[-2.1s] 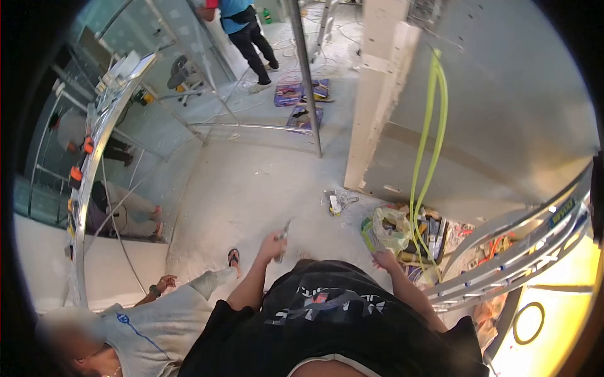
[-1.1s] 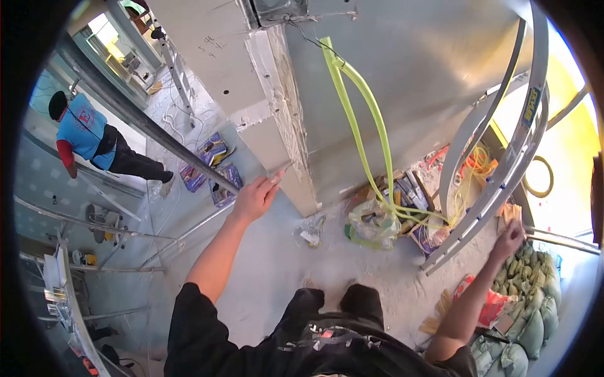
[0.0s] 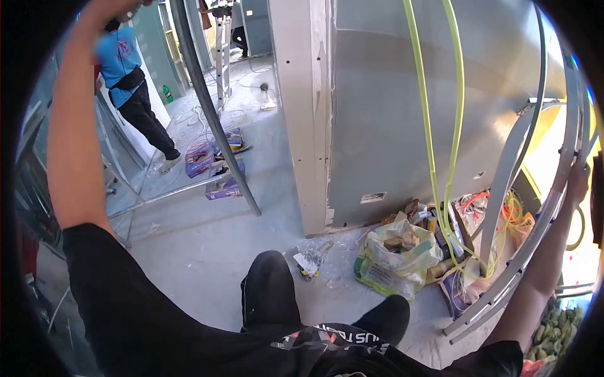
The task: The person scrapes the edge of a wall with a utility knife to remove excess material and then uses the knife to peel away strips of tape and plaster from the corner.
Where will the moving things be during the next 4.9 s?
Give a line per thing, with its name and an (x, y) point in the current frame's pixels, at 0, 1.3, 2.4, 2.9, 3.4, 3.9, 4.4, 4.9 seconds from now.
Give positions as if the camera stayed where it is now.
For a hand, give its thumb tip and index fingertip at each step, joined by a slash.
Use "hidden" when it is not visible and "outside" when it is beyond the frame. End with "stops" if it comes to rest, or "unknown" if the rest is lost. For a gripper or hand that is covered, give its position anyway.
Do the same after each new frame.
utility knife: hidden (297, 50) (298, 64) (302, 62) (298, 110) (299, 60) (303, 52) (304, 65)
right hand: (582, 155)/(583, 166) (569, 143)/(583, 158) (572, 147)/(583, 154) (574, 161)/(583, 171) (574, 150)/(582, 158) stops

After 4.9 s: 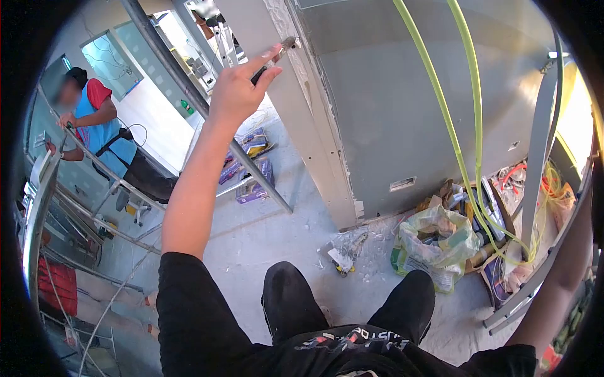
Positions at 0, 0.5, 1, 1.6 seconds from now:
utility knife: (273, 59) (272, 71) (277, 58) (286, 110)
left hand: (282, 70)/(281, 49) (274, 86)/(273, 64) (284, 73)/(281, 52) (288, 124)/(287, 103)

